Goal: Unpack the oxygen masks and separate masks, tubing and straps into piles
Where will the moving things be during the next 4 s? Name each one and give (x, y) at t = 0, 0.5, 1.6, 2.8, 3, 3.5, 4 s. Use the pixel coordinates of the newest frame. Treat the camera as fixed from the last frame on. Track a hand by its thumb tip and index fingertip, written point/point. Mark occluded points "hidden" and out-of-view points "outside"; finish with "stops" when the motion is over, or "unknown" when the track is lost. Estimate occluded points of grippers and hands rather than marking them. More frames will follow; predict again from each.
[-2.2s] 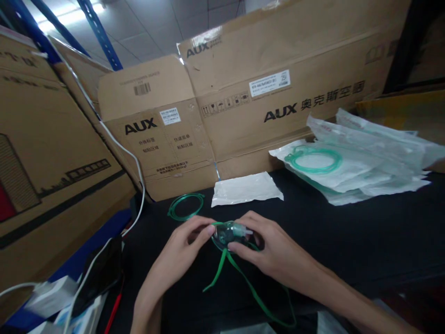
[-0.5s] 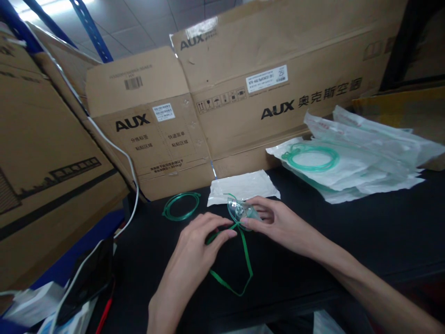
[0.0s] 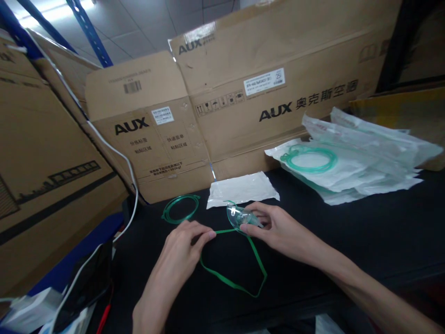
clear green oxygen mask: (241, 218) (237, 225) (241, 227) (239, 238) (239, 239) (241, 235) (239, 233)
green elastic strap: (234, 262) (239, 275) (239, 276) (152, 282) stops
small metal nose clip: (233, 212) (231, 219) (237, 221) (230, 236) (231, 238) (231, 234) (229, 233)
left hand: (212, 233)/(215, 238) (225, 225)/(227, 226) (230, 229)/(227, 218) (147, 247)/(147, 235) (191, 230)/(194, 236) (230, 223)/(232, 241) (231, 231)/(235, 232)
right hand: (239, 226)/(239, 218) (234, 242)/(234, 229) (243, 241)/(229, 219) (246, 251)/(234, 227) (247, 250)/(232, 229) (243, 250)/(238, 236) (242, 245)/(233, 232)

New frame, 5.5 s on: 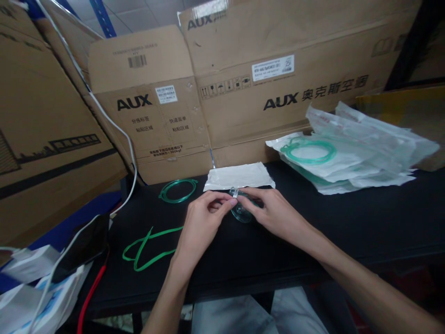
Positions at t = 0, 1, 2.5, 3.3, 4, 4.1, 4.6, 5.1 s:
clear green oxygen mask: (241, 208) (242, 208) (246, 206) (243, 212) (214, 201) stops
small metal nose clip: (235, 194) (236, 196) (239, 207) (212, 234) (215, 232) (214, 233) (210, 242) (210, 242)
white and clear mask pouch: (363, 133) (363, 133) (363, 133) (363, 133) (363, 133) (363, 133) (363, 133) (352, 131)
left hand: (235, 200)/(233, 201) (237, 201)/(237, 204) (240, 211)/(241, 198) (216, 245)/(220, 225) (215, 230)/(219, 232) (212, 231)/(217, 232) (208, 233)/(212, 229) (213, 223)/(215, 222)
right hand: (238, 198)/(230, 199) (241, 199)/(232, 202) (244, 207)/(242, 202) (249, 217)/(237, 202) (218, 207)/(209, 197) (217, 206)/(209, 196) (217, 198)/(208, 182) (309, 124)/(314, 119)

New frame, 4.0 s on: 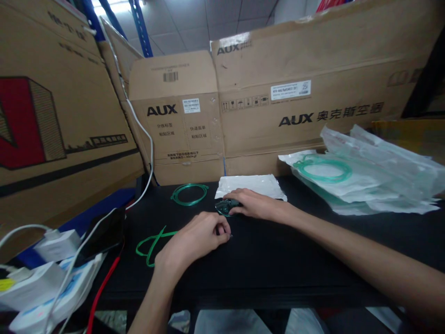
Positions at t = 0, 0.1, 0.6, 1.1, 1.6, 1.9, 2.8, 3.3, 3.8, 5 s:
small metal nose clip: (230, 236) (228, 238) (224, 244) stops
white and clear mask pouch: (377, 156) (377, 156) (377, 156) (369, 153) (373, 140) (325, 124) (209, 169) (229, 177) (217, 174) (253, 183)
coiled green tubing: hidden hidden hidden hidden hidden hidden (220, 176) (240, 186) (276, 191) (340, 210)
clear green oxygen mask: hidden hidden hidden hidden hidden hidden (181, 163) (208, 157) (233, 176) (292, 231)
green elastic strap: hidden hidden hidden hidden hidden hidden (177, 161) (205, 154) (226, 172) (289, 242)
left hand: (227, 236)/(230, 238) (224, 236)/(229, 238) (221, 237)/(224, 234) (226, 228)/(226, 228) (235, 223)/(234, 223) (249, 209)/(250, 203) (199, 176)/(200, 172) (215, 179)/(219, 176) (194, 177)/(203, 173) (244, 191)/(242, 186)
right hand: (229, 214)/(221, 203) (229, 213)/(221, 202) (230, 204)/(222, 188) (325, 143)/(330, 139) (355, 112)/(365, 117) (315, 96)/(321, 97) (269, 182)/(265, 186) (262, 186)/(265, 197) (297, 186)/(297, 193) (369, 211)/(362, 220)

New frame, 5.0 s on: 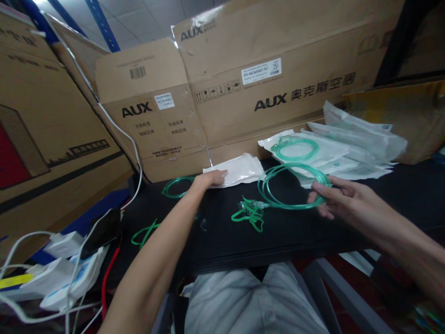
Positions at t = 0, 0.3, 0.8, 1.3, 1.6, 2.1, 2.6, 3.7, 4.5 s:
clear green oxygen mask: (194, 202) (194, 202) (194, 202) (213, 201) stops
coiled green tubing: (293, 186) (286, 194) (286, 197) (267, 210) (258, 211) (258, 205) (257, 208) (278, 215) (174, 130)
clear green oxygen mask: (250, 210) (244, 208) (246, 208) (233, 230) (230, 235) (236, 231) (228, 225) (235, 228) (244, 228)
green elastic strap: (248, 218) (239, 214) (240, 213) (229, 240) (230, 246) (230, 246) (230, 247) (234, 247) (251, 241)
left hand: (228, 179)/(227, 174) (244, 177)/(234, 170) (193, 197)/(199, 186) (220, 198)/(219, 191) (210, 210)/(210, 211) (245, 219)/(243, 225) (243, 225)/(239, 224) (234, 210)/(238, 222) (237, 205)/(242, 213)
right hand: (312, 185)/(312, 193) (301, 194)/(303, 202) (299, 197)/(303, 205) (279, 201)/(277, 207) (271, 197)/(268, 188) (250, 220)/(245, 225) (254, 218)/(248, 231) (309, 210)/(292, 220) (164, 124)/(169, 123)

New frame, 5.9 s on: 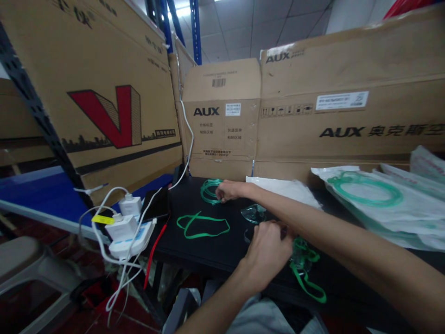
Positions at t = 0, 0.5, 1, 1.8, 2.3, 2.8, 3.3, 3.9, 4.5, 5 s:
clear green oxygen mask: (300, 256) (300, 256) (300, 256) (304, 242) (303, 236) (314, 227) (321, 222) (325, 221) (319, 226) (321, 224)
green elastic strap: (308, 275) (308, 274) (308, 273) (306, 258) (302, 247) (307, 238) (311, 231) (304, 229) (303, 231) (296, 224)
left hand: (290, 230)/(293, 236) (291, 229)/(294, 238) (292, 226)/(294, 238) (289, 239)/(297, 234) (294, 229)/(304, 218) (301, 228)/(299, 225) (312, 233)/(302, 228) (300, 237)/(295, 244) (312, 244)/(311, 245) (296, 232)/(296, 231)
right hand: (220, 204)/(219, 199) (221, 197)/(218, 191) (227, 192)/(225, 185) (307, 220)/(297, 234) (314, 241)/(296, 224) (321, 238)/(307, 220) (323, 229)/(314, 218) (328, 225)/(320, 216) (320, 233)/(313, 220) (328, 230)/(319, 217)

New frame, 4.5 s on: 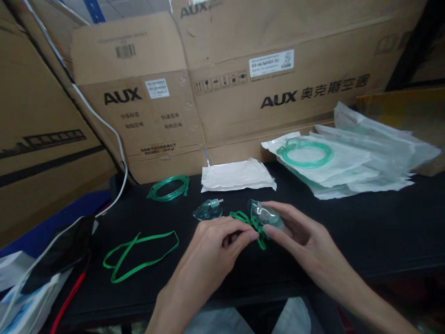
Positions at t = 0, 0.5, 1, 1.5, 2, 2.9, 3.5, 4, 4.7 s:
clear green oxygen mask: (265, 215) (267, 212) (281, 206) (263, 228) (261, 231) (279, 211) (257, 236) (266, 238) (265, 242)
green elastic strap: (252, 225) (248, 215) (244, 220) (238, 219) (233, 217) (247, 223) (159, 228) (149, 234) (149, 234)
left hand: (260, 240)/(261, 240) (246, 228)/(247, 225) (245, 233)/(247, 237) (251, 236)/(253, 235) (252, 235)/(253, 238) (252, 249)/(250, 252) (168, 227)/(170, 226) (255, 225)/(261, 236) (255, 225)/(262, 238)
right hand: (265, 226)/(261, 208) (271, 221)/(266, 202) (280, 215)/(276, 200) (264, 241)/(259, 219) (262, 249)/(258, 223) (278, 219)/(278, 203) (262, 249)/(254, 224) (265, 241)/(258, 227) (263, 240)/(255, 226)

